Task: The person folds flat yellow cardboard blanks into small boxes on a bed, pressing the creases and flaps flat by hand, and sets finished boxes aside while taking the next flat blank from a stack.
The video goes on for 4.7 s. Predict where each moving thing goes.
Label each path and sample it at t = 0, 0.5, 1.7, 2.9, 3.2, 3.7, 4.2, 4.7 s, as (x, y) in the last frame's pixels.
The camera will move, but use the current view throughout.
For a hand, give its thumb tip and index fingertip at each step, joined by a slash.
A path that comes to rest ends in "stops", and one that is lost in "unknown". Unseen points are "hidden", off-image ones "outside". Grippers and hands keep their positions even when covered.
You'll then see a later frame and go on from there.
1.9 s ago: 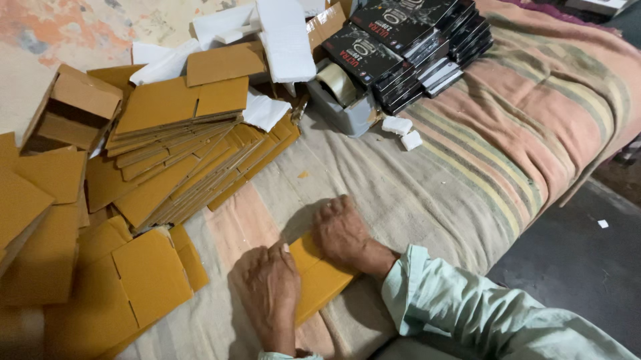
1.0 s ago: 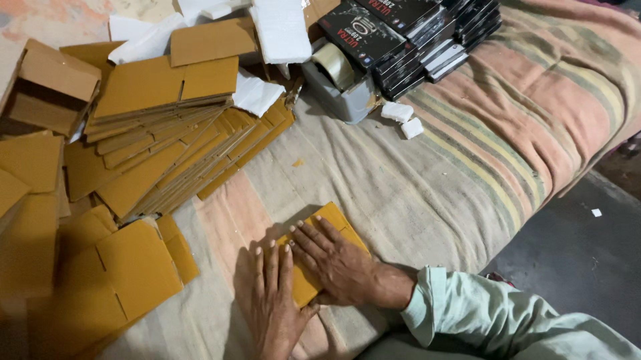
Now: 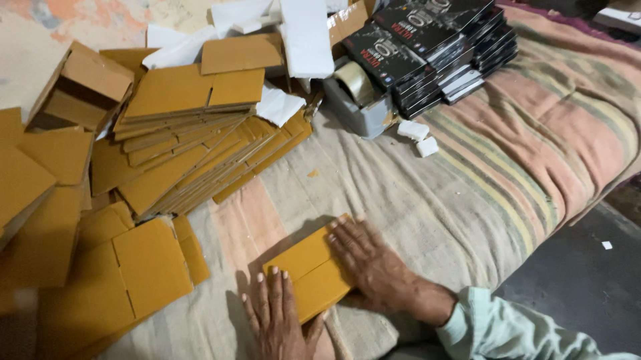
yellow cardboard box: (312, 270) (312, 270) (332, 273) (319, 266) (327, 259) (329, 267) (219, 296) hidden
left hand: (324, 310)/(282, 272) (304, 287)/(279, 265) (310, 290)/(276, 271) (276, 284)/(262, 266) (272, 284)/(263, 268) (279, 293)/(267, 273) (184, 293)/(192, 277) (167, 259)/(199, 261)
right hand: (338, 301)/(329, 233) (327, 275)/(325, 226) (363, 249)/(368, 210) (343, 232)/(354, 192) (284, 285)/(277, 247) (358, 247)/(358, 211) (277, 259)/(272, 236) (293, 359)/(271, 343)

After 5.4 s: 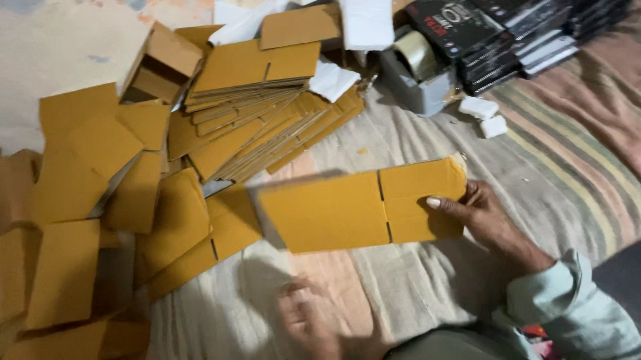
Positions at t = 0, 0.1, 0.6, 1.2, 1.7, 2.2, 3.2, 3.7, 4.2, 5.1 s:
yellow cardboard box blank: (363, 206) (364, 222) (375, 229) (362, 223) (362, 224) (363, 220) (346, 225) (348, 228) (356, 227) (347, 227)
left hand: (303, 292)/(306, 279) (257, 294)/(247, 274) (274, 252)/(293, 221) (308, 230)/(287, 206) (284, 242)/(308, 225) (297, 243)/(297, 216) (304, 245)/(298, 218) (333, 210)/(315, 187) (354, 207)/(340, 190) (331, 209)/(324, 198)
right hand: (433, 203)/(424, 199) (431, 204)/(425, 198) (432, 195)/(407, 154) (390, 173)/(377, 165) (414, 173)/(375, 179) (308, 258)/(305, 215) (360, 212)/(367, 172) (370, 214)/(370, 173) (363, 210)/(365, 179) (359, 203)/(363, 191)

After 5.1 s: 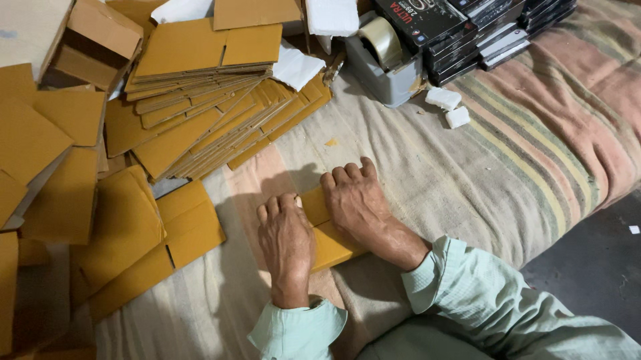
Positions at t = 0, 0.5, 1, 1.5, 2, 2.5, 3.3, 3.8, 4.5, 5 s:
left hand: (301, 204)/(293, 193) (304, 204)/(294, 196) (310, 197)/(287, 192) (304, 208)/(290, 195) (300, 233)/(277, 202) (299, 237)/(274, 210) (304, 235)/(280, 206) (295, 213)/(288, 212) (309, 208)/(302, 201) (296, 203)/(290, 205)
right hand: (330, 197)/(333, 184) (317, 203)/(328, 186) (339, 198)/(342, 164) (349, 194)/(347, 160) (342, 199)/(346, 160) (345, 208)/(345, 169) (337, 214)/(334, 173) (334, 202)/(342, 184) (313, 208)/(325, 195) (318, 194)/(336, 186)

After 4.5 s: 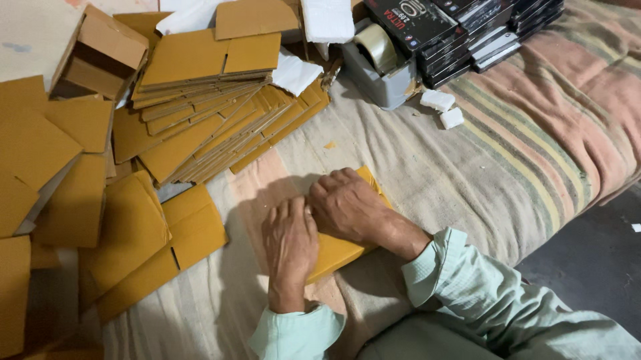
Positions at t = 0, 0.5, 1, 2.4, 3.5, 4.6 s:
yellow cardboard box blank: (333, 226) (328, 233) (332, 223) (331, 231) (341, 239) (349, 244)
left hand: (309, 209)/(303, 203) (297, 205)/(291, 207) (349, 285)/(313, 216) (287, 246)/(290, 238) (311, 259)/(285, 237) (277, 278)/(273, 242)
right hand: (314, 210)/(325, 196) (319, 196)/(336, 187) (339, 277)/(319, 203) (353, 207)/(363, 183) (389, 220)/(388, 187) (317, 255)/(311, 214)

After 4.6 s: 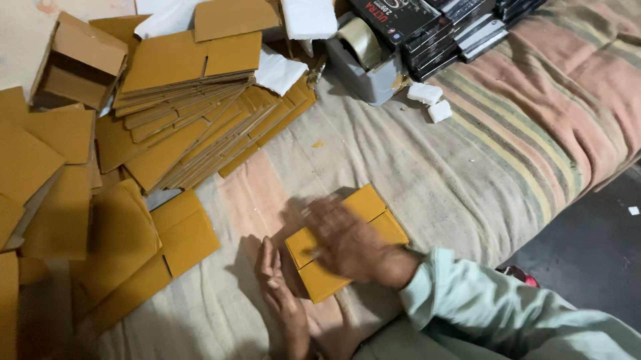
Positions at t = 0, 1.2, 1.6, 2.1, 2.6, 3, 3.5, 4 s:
yellow cardboard box blank: (344, 242) (339, 242) (344, 243) (341, 242) (337, 248) (329, 230) (334, 227) (336, 228)
left hand: (271, 281)/(267, 244) (319, 237)/(308, 230) (331, 230)/(314, 215) (330, 233)/(300, 217) (325, 253)/(286, 235) (316, 230)/(285, 213) (290, 239)/(275, 219) (294, 232)/(283, 216)
right hand: (312, 255)/(304, 214) (349, 215)/(349, 187) (345, 222)/(345, 194) (344, 222)/(353, 186) (353, 229)/(354, 192) (335, 209)/(335, 176) (291, 225)/(299, 211) (310, 205)/(323, 197)

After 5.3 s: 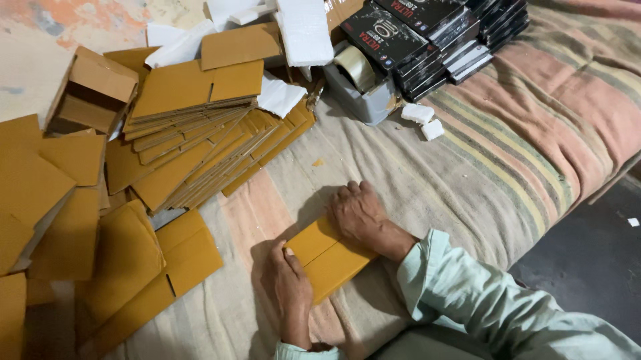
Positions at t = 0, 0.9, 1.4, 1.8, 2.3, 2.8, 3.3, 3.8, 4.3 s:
yellow cardboard box blank: (329, 252) (336, 249) (333, 250) (333, 252) (336, 250) stops
left hand: (288, 250)/(282, 241) (321, 218)/(318, 221) (309, 222)/(305, 233) (310, 221)/(308, 230) (316, 221)/(313, 226) (315, 217)/(313, 226) (311, 219)/(306, 231) (361, 296)/(318, 233) (346, 289)/(300, 243)
right hand: (336, 214)/(338, 205) (328, 218)/(334, 209) (327, 222)/(334, 213) (323, 221)/(331, 213) (327, 220)/(333, 211) (320, 218)/(326, 213) (323, 220)/(330, 210) (343, 287)/(323, 222) (371, 269)/(345, 200)

